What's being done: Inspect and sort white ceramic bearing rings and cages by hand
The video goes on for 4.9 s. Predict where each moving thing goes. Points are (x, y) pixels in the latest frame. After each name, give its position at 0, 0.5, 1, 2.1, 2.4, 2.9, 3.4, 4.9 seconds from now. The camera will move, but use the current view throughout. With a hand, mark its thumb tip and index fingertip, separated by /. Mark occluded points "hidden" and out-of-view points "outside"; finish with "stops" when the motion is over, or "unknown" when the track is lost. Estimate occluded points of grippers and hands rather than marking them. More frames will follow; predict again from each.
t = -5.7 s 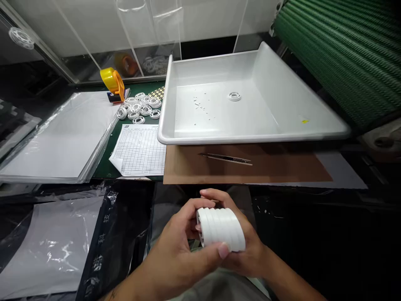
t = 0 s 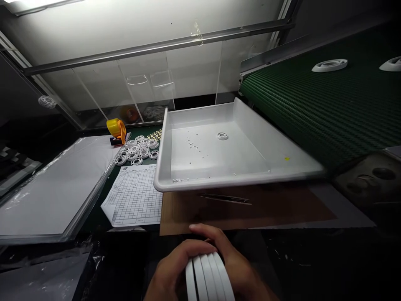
stack of white bearing rings: (209, 278) (217, 285) (221, 300) outside outside outside outside outside
right hand: (192, 300)/(190, 299) (201, 289)/(198, 236) outside/(200, 249) outside/(197, 281) outside/(198, 267) outside/(205, 248) outside/(200, 251) outside

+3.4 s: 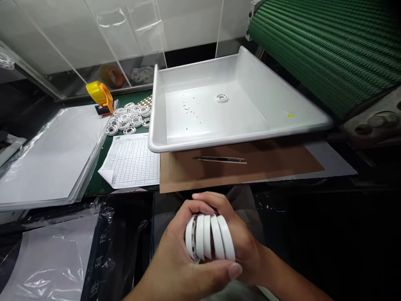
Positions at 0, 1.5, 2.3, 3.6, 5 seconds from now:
stack of white bearing rings: (210, 237) (185, 257) (173, 275) (187, 281) (182, 274)
white slotted bearing ring: hidden hidden hidden (227, 223) (216, 245)
left hand: (247, 287)/(212, 220) (203, 293)/(192, 222) outside/(188, 244) outside/(209, 211) outside/(183, 200)
right hand: (198, 255)/(197, 198) (199, 267)/(183, 272) (187, 282)/(175, 299) (256, 236)/(225, 235) outside/(201, 265)

